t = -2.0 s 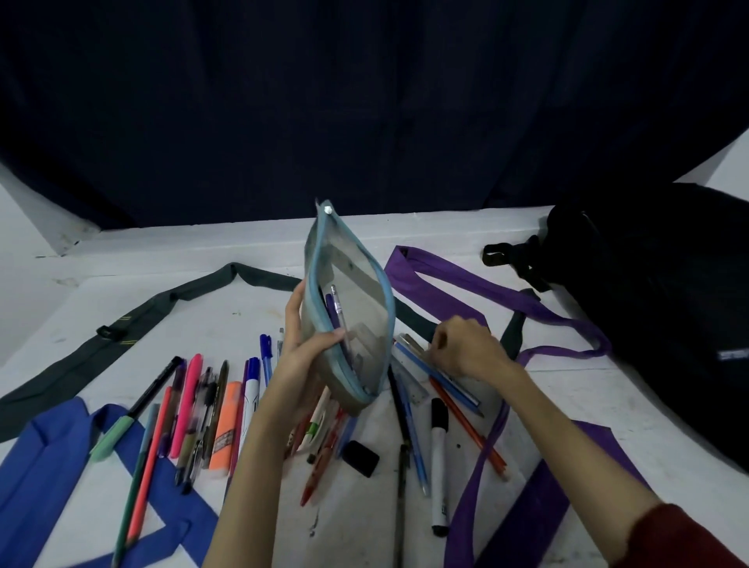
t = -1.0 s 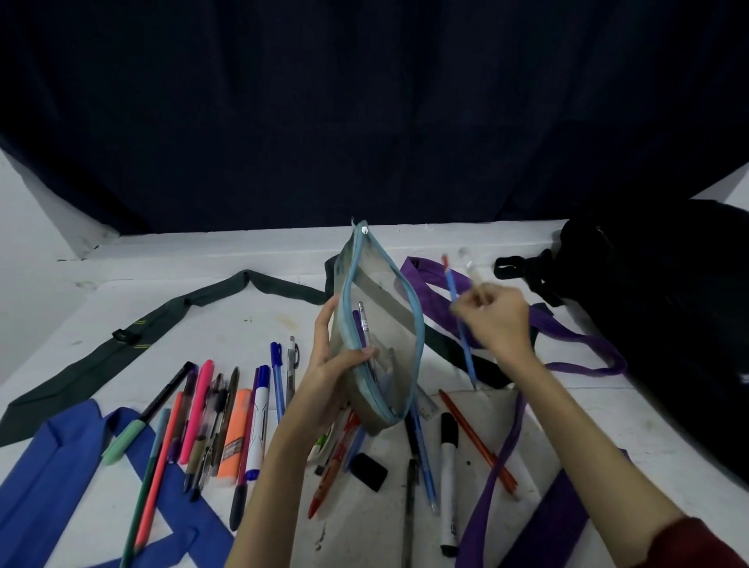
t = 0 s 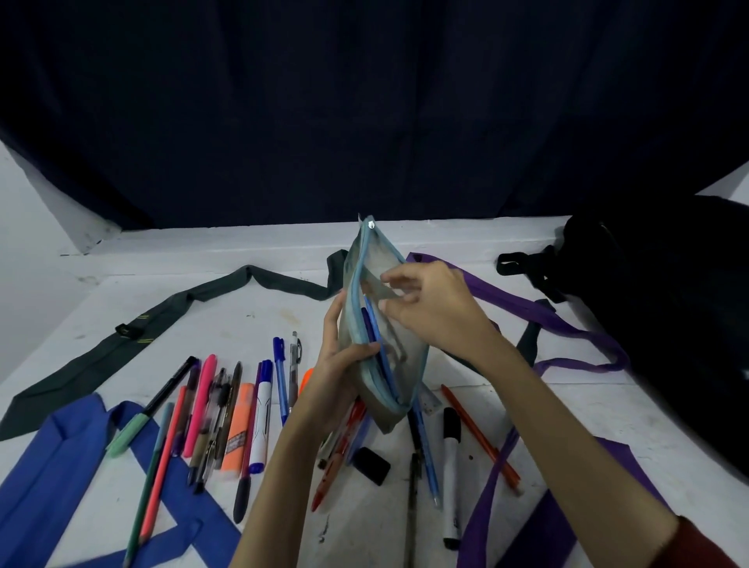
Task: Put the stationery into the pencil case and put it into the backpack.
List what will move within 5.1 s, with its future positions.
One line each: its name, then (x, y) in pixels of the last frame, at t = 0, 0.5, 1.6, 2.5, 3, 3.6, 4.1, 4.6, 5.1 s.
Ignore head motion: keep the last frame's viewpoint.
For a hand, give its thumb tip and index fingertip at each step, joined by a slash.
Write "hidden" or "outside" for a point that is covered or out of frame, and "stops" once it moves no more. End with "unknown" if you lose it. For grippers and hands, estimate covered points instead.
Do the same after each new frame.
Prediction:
mesh pencil case with blue zipper: (384, 324) (367, 315) (396, 317) (366, 311) (352, 306) (391, 322) (401, 324) (399, 324) (369, 313)
blue pencil with red end: (380, 345) (362, 330) (389, 326) (357, 313) (343, 308) (377, 314) hidden hidden hidden
gold and clear pen: (387, 310) (360, 339) (386, 338) (351, 332) (337, 326) (373, 331) (383, 331) (382, 328) (350, 329)
thin orange pen: (481, 438) (481, 438) (456, 257) (369, 348) (357, 345) (390, 356) (399, 348) (400, 347) (370, 347)
black pencil: (414, 427) (414, 427) (414, 427) (414, 427) (414, 427) (504, 228) (396, 341) (396, 345) (366, 340)
light blue pen: (428, 451) (428, 451) (428, 451) (428, 451) (415, 349) (535, 232) (469, 299) hidden hidden
left hand: (389, 355)/(365, 291) (367, 347)/(347, 287) (399, 353)/(373, 289) (363, 351)/(343, 288) (352, 347)/(331, 284) (389, 358)/(368, 294) (400, 361)/(377, 296) (397, 359)/(377, 294) (364, 357)/(345, 290)
right hand: (383, 298)/(378, 271) (449, 389)/(465, 391) (475, 213)/(479, 222) (403, 395)/(436, 392) (396, 352)/(418, 359) (504, 219)/(499, 233) (435, 268)/(425, 282) (400, 271)/(409, 263) (425, 392)/(472, 408)

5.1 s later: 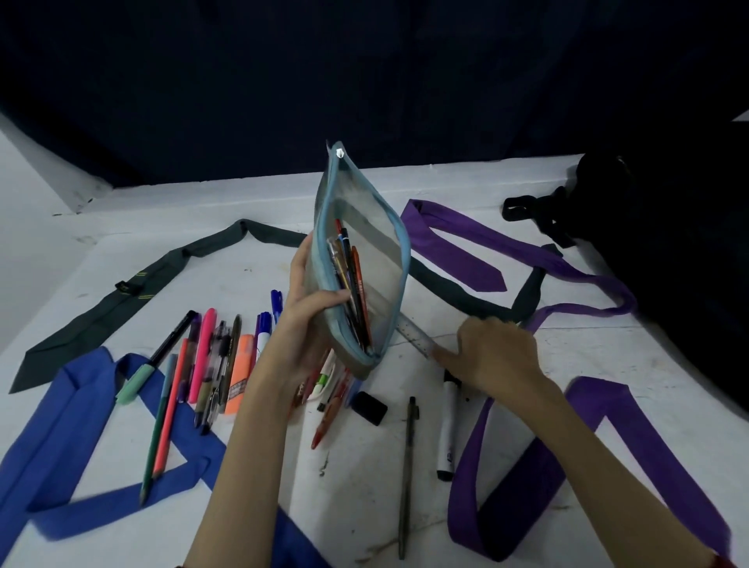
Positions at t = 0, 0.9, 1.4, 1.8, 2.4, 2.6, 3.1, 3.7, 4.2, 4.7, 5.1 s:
mesh pencil case with blue zipper: (360, 260) (342, 300) (371, 299) (362, 306) (309, 296) (267, 296) (311, 298) (306, 300) (293, 302) (313, 304) (314, 305)
gold and clear pen: (342, 276) (325, 310) hidden hidden hidden hidden hidden hidden hidden hidden hidden
thin orange pen: (360, 293) (349, 330) (366, 315) hidden hidden hidden hidden hidden hidden hidden hidden
black pencil: (353, 285) (340, 317) (358, 308) hidden hidden hidden hidden hidden hidden hidden hidden
black-capped white marker: (448, 422) (460, 408) (464, 233) (398, 274) (294, 304) (256, 306) (294, 306) (292, 315) (280, 314) (300, 317) (303, 317)
slim grey pen: (407, 475) (436, 455) (397, 261) (371, 315) (318, 305) (281, 303) (317, 307) hidden hidden hidden hidden
black eraser: (369, 408) (369, 408) (369, 408) (369, 408) (369, 408) (369, 408) (368, 268) (319, 314) (308, 313) (328, 314) (324, 319)
lavender-blue pen: (353, 391) (353, 391) (353, 391) (353, 391) (353, 391) (353, 391) (353, 391) (353, 391) (378, 313) (300, 288) hidden
left hand: (356, 304)/(337, 237) (337, 336)/(319, 268) (361, 339)/(343, 261) (362, 335)/(338, 261) (304, 325)/(277, 256) (266, 320)/(241, 261) (305, 327)/(281, 263) (296, 324)/(279, 262) (283, 325)/(268, 264) (312, 328)/(287, 264) (309, 330)/(291, 266)
right hand: (422, 339)/(468, 353) (416, 389)/(436, 399) (408, 182)/(414, 192) (367, 245)/(378, 245) (389, 244)/(390, 252) (349, 379)/(371, 368) (346, 267)/(361, 247) (385, 285)/(381, 290) (413, 304)/(409, 299) (314, 289)/(339, 295) (323, 295)/(325, 287)

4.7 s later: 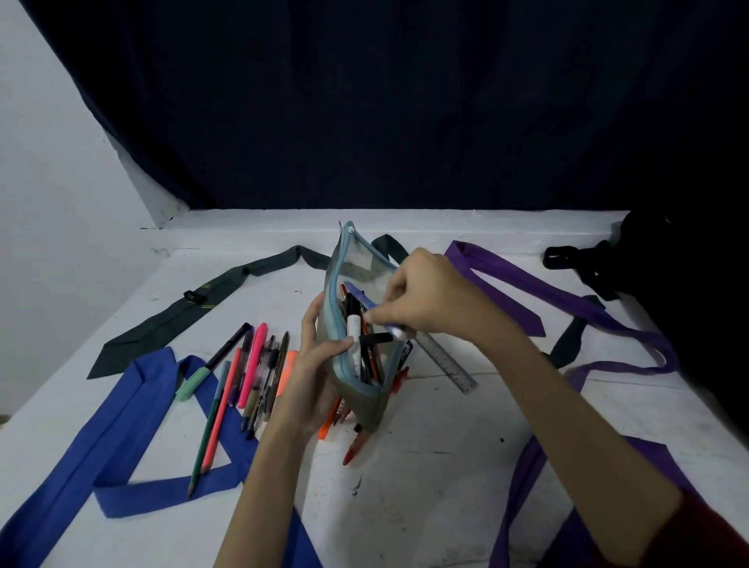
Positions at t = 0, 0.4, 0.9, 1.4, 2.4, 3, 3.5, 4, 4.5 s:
mesh pencil case with blue zipper: (364, 328) (365, 328) (363, 328) (317, 318) (328, 321) (340, 311) (325, 317) (320, 325) (302, 322)
black-capped white marker: (353, 337) (357, 338) (354, 336) (311, 333) (322, 335) (330, 319) (317, 325) (314, 332) (294, 335)
black eraser: (377, 338) (371, 343) (337, 314) (303, 287) (315, 290) (320, 269) (299, 275) (295, 287) (275, 286)
translucent red pen: (372, 422) (372, 422) (372, 422) (372, 422) (402, 359) (370, 227) (316, 256) (315, 266) (289, 311)
black and white pen: (401, 358) (401, 358) (401, 358) (401, 358) (401, 358) (388, 282) (323, 305) (317, 316) (300, 288)
left hand: (363, 349)/(344, 290) (359, 351)/(347, 292) (360, 352)/(344, 292) (311, 340)/(298, 286) (325, 342)/(314, 289) (335, 327)/(324, 278) (320, 329)/(315, 280) (313, 340)/(304, 285) (285, 339)/(291, 286)
right hand: (369, 314)/(390, 322) (375, 320)/(377, 313) (372, 248)/(359, 246) (404, 374)/(400, 370) (385, 360)/(408, 380) (374, 261)/(374, 276) (349, 278)/(341, 269) (346, 288)/(347, 287) (388, 287)/(394, 302)

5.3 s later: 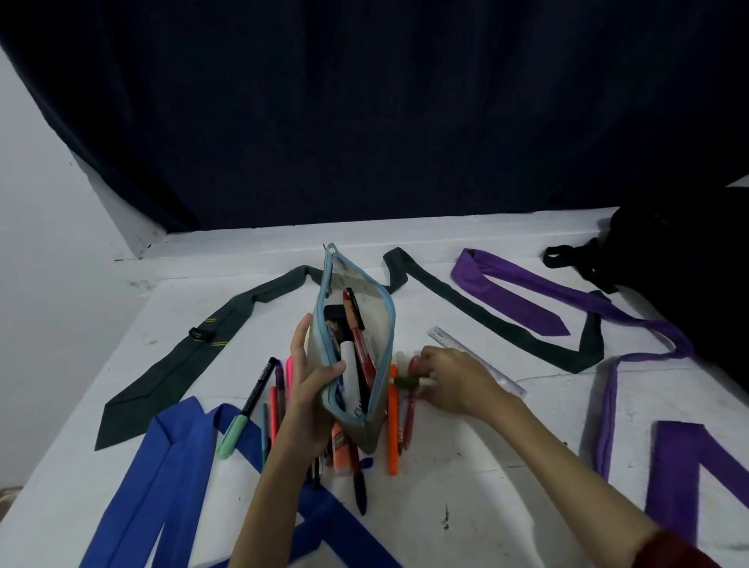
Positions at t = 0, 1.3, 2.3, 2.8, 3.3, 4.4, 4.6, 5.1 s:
mesh pencil case with blue zipper: (352, 347) (360, 345) (330, 340) (352, 346) (359, 350) (288, 334) (293, 336) (300, 337)
black-capped white marker: (348, 363) (358, 362) (325, 359) (344, 365) (356, 367) (285, 358) (290, 359) (298, 359)
black eraser: (335, 314) (345, 313) (311, 311) (331, 316) (344, 316) hidden hidden hidden
translucent red pen: (358, 337) (356, 312) (335, 333) (354, 344) (361, 338) (284, 308) (288, 310) (294, 308)
green and white pen: (415, 382) (369, 339) hidden hidden hidden (260, 329) (265, 328) (273, 329)
white patterned pen: (401, 404) (401, 404) (404, 384) (488, 305) (403, 333) (279, 337) (284, 339) (289, 338)
slim bright orange highlighter: (393, 419) (393, 419) (387, 421) (440, 304) (372, 359) (298, 332) (302, 332) (307, 332)
silver and clear pen: hidden hidden (368, 391) (368, 391) hidden (396, 371) (364, 342) (388, 308)
blue ballpoint pen: hidden hidden (349, 392) (349, 392) (349, 392) (349, 392) (349, 392) (364, 343)
left hand: (350, 375)/(328, 309) (364, 372)/(335, 306) (327, 365)/(305, 306) (347, 371)/(325, 307) (359, 376)/(335, 309) (280, 362)/(261, 304) (285, 362)/(266, 304) (292, 363)/(271, 304)
right hand: (416, 384)/(407, 374) (362, 325)/(353, 303) (380, 383)/(408, 395) (453, 278)/(455, 293) (377, 299)/(374, 308) (391, 352)/(400, 360) (364, 358)/(373, 362) (381, 328)/(387, 337)

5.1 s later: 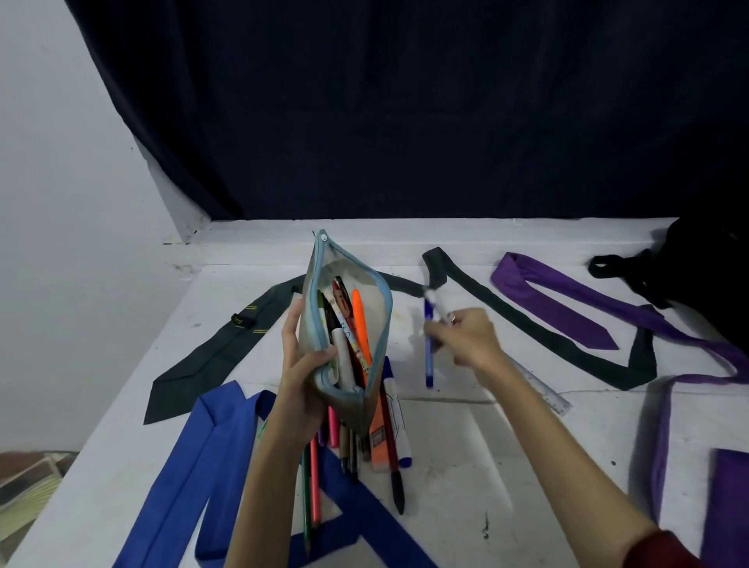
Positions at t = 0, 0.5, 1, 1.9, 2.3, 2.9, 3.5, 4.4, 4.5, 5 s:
mesh pencil case with blue zipper: (346, 330) (375, 336) (379, 338) (327, 328) (338, 331) (370, 336) (309, 330) (293, 360) (293, 360) (301, 366)
white patterned pen: (348, 331) (379, 342) hidden hidden hidden hidden hidden hidden hidden hidden
slim bright orange highlighter: (360, 327) (394, 339) (394, 350) (345, 324) (354, 326) (387, 330) (327, 336) (313, 363) (314, 364) (319, 370)
silver and clear pen: (441, 308) (398, 279) (389, 311) (331, 331) (342, 333) (375, 337) (312, 338) hidden hidden hidden
blue ballpoint pen: (428, 342) (375, 350) (375, 353) (323, 344) (332, 342) (365, 347) (303, 357) (291, 388) (291, 388) (298, 397)
blue-capped white marker: (396, 413) (396, 413) (396, 413) (396, 413) (431, 331) (353, 343) (291, 343) (274, 373) (274, 373) (281, 375)
purple-red pen with black cap: (391, 443) (391, 443) (391, 443) (391, 443) (391, 443) (391, 443) (391, 443) (403, 414) (413, 377) (416, 411)
wide salmon-orange highlighter: (379, 433) (379, 433) (379, 433) (379, 433) (379, 433) (379, 433) (379, 433) (379, 433) (379, 433) (389, 453)
left hand: (339, 356)/(319, 296) (376, 364)/(351, 298) (376, 363)/(353, 297) (318, 353)/(303, 294) (332, 356)/(315, 295) (365, 360)/(343, 296) (307, 360)/(295, 300) (284, 387)/(274, 329) (285, 389)/(275, 329) (293, 396)/(284, 343)
right hand: (424, 327)/(429, 337) (385, 291)/(391, 305) (405, 309)/(359, 312) (379, 380)/(404, 392) (432, 309)/(434, 321) (380, 268)/(388, 277) (358, 266)/(349, 292) (378, 371)/(400, 377) (405, 335)/(413, 343) (360, 405)/(384, 402)

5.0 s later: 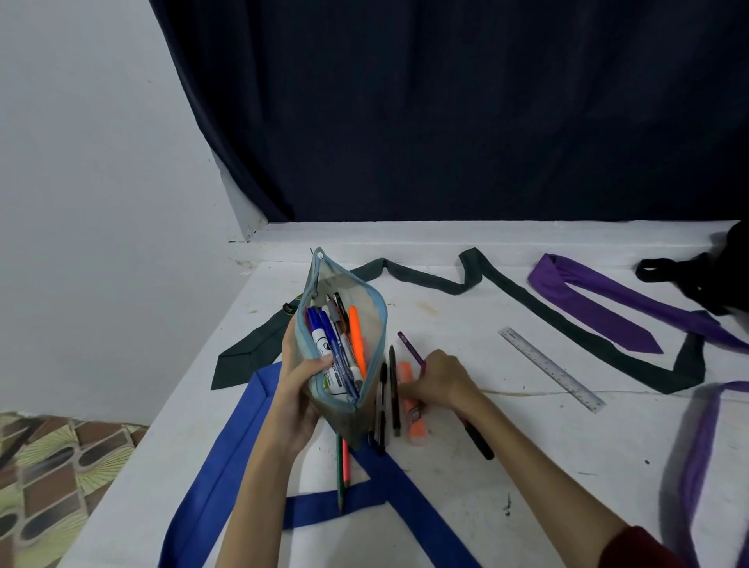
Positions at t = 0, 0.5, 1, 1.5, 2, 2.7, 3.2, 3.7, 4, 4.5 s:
mesh pencil case with blue zipper: (342, 344) (380, 348) (394, 350) (388, 349) (340, 351) (320, 352) (348, 337) (410, 325) (397, 320) (379, 314)
blue ballpoint pen: (339, 354) (376, 354) (387, 354) hidden hidden hidden hidden hidden hidden hidden
blue-capped white marker: (324, 351) (365, 353) (379, 351) (377, 346) (321, 353) (301, 357) (330, 337) (394, 310) (379, 305) (354, 301)
purple-red pen with black cap: (445, 395) (443, 313) (435, 217) (396, 326) (339, 338) (320, 344) (347, 325) (405, 292) (395, 300) (363, 284)
wide salmon-orange highlighter: (412, 402) (403, 322) (414, 337) (416, 333) (359, 332) (336, 334) (366, 315) (426, 289) (403, 280) (377, 272)
dark olive pen: (394, 390) (394, 390) (394, 390) (394, 390) (394, 390) (395, 358) (448, 283) (420, 247) (420, 283) (381, 306)
clear pen with black cap: (383, 408) (383, 408) (383, 408) (383, 408) (383, 408) (383, 408) (437, 332) (412, 294) (401, 297) (374, 292)
left hand: (335, 366)/(328, 326) (383, 370)/(366, 325) (390, 368)/(369, 318) (394, 368)/(376, 331) (336, 372)/(326, 329) (309, 373)/(303, 324) (340, 359)/(328, 307) (415, 335)/(391, 302) (398, 333)/(376, 286) (373, 328)/(360, 288)
right hand: (393, 387)/(416, 385) (378, 310)/(397, 308) (410, 203)/(396, 229) (399, 316)/(365, 307) (413, 280)/(401, 281) (378, 379)/(400, 384) (434, 304)/(438, 316) (403, 277)/(414, 288) (409, 276)/(416, 291) (416, 248)/(407, 256)

